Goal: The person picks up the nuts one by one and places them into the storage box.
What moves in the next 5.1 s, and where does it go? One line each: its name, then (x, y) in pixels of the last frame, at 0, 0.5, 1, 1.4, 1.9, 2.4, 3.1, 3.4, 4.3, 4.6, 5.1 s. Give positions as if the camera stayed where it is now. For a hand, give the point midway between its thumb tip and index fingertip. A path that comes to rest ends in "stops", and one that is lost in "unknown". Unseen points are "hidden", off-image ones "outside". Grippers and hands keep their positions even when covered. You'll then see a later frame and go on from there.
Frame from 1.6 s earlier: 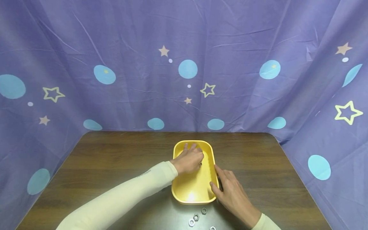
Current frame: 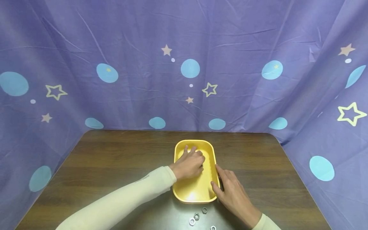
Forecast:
left hand: (197, 167) (197, 168) (196, 168) (193, 167) (190, 169) (188, 167) (184, 164) (182, 164) (174, 161) (173, 161) (171, 160)

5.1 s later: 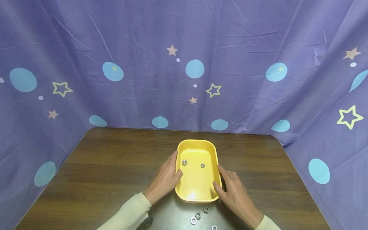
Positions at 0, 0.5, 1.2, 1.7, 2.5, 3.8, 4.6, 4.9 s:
silver hex nut: (214, 228) (214, 228) (214, 228) (214, 228) (214, 228) (218, 225) (224, 214) (225, 207)
right hand: (212, 173) (217, 176) (220, 186) (217, 202) (209, 227) (215, 228) (220, 216) (221, 210)

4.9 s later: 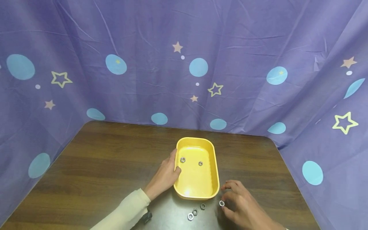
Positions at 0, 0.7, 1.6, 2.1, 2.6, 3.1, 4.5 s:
silver hex nut: (222, 204) (220, 190) (211, 184) (206, 183) (204, 182) (202, 180) (191, 173)
right hand: (219, 207) (216, 194) (209, 186) (204, 186) (201, 184) (199, 183) (189, 175)

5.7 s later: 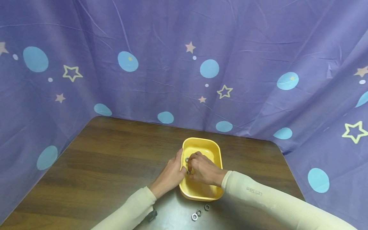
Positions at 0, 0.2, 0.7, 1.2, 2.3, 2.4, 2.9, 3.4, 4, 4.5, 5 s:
right hand: (186, 174) (185, 174) (186, 171) (184, 169) (184, 169) (184, 170) (188, 169) (192, 169) (199, 171) (202, 172) (208, 171)

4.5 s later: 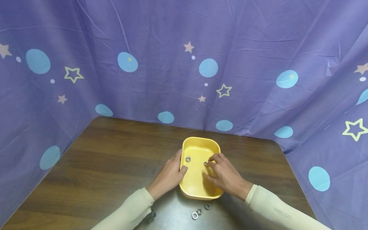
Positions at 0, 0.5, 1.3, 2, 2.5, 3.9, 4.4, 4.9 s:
left hand: (179, 157) (179, 157) (177, 158) (176, 159) (178, 161) (194, 192) (198, 205) (200, 213)
right hand: (202, 171) (208, 170) (214, 168) stops

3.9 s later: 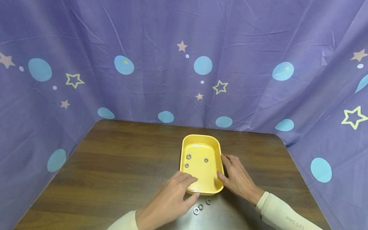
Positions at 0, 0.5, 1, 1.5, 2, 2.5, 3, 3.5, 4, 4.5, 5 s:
left hand: (193, 187) (198, 200) (201, 208) (199, 211) (196, 211) (197, 211) (195, 211) (193, 211) (194, 210) (196, 212) (198, 209)

